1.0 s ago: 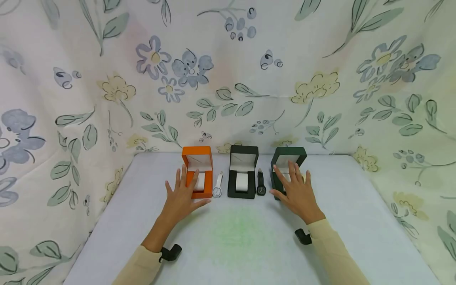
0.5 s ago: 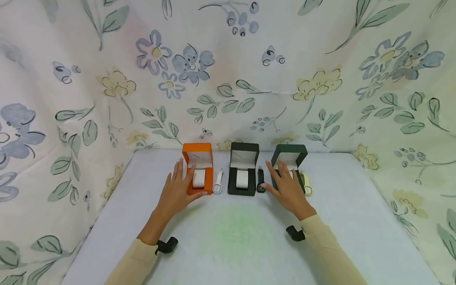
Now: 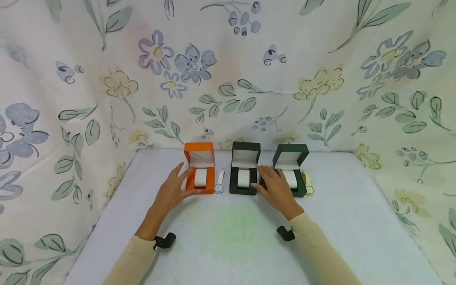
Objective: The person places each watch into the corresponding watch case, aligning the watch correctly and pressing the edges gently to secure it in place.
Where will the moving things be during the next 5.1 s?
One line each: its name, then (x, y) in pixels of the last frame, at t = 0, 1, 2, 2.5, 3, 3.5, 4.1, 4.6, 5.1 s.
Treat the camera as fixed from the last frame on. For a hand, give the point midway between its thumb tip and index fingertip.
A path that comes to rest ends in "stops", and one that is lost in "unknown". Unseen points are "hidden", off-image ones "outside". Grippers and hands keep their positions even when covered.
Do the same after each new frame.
white wristwatch: (219, 187) (219, 187) (219, 187) (219, 187) (219, 187) (219, 188) (219, 186) (220, 179) (224, 179)
right hand: (254, 176) (230, 182) (223, 191) (220, 191) (219, 189) (219, 189) (219, 188) (219, 181) (224, 180)

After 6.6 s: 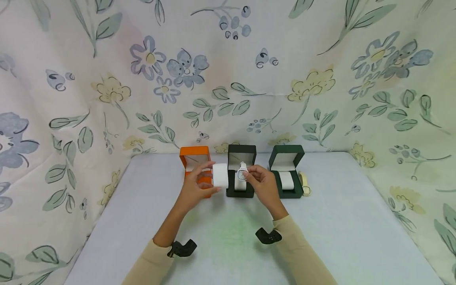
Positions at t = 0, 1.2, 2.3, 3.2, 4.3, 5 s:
white wristwatch: (242, 174) (239, 178) (235, 175) (234, 175) (237, 181) (237, 182)
white watch cushion: (220, 175) (229, 180) (226, 176) (226, 176) (230, 180) (231, 181)
left hand: (217, 176) (225, 180) (223, 177) (223, 177) (227, 182) (227, 183)
right hand: (244, 174) (240, 176) (236, 178) (236, 178) (236, 181) (238, 182)

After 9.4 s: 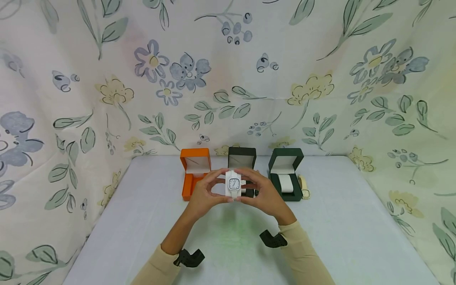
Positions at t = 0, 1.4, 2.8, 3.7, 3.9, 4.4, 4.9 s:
white wristwatch: (234, 184) (233, 182) (230, 181) (216, 181) (213, 179) (206, 177) (201, 175)
white watch cushion: (232, 184) (231, 182) (229, 182) (216, 183) (213, 182) (206, 180) (200, 179)
left hand: (230, 185) (229, 183) (226, 182) (213, 183) (209, 182) (203, 179) (197, 177)
right hand: (236, 186) (234, 184) (233, 184) (220, 185) (215, 184) (208, 180) (203, 178)

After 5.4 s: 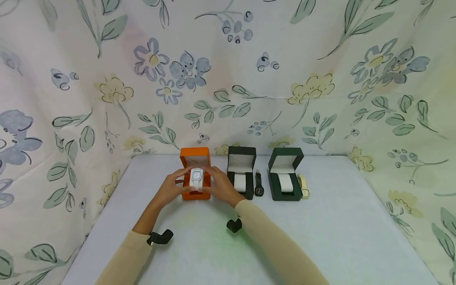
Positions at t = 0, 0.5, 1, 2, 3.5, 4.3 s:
left hand: (193, 177) (192, 178) (192, 180) (193, 182) (186, 183) (187, 186)
right hand: (199, 179) (198, 179) (198, 181) (197, 182) (199, 163) (204, 152)

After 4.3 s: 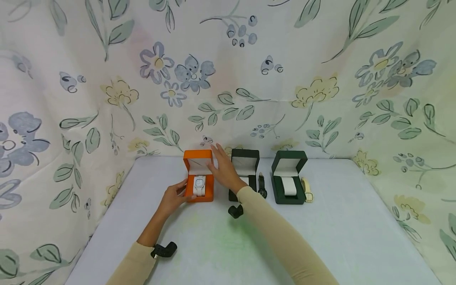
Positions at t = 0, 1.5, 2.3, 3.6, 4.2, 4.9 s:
right hand: (207, 154) (203, 161) (201, 165) (201, 173) (200, 175) (201, 179)

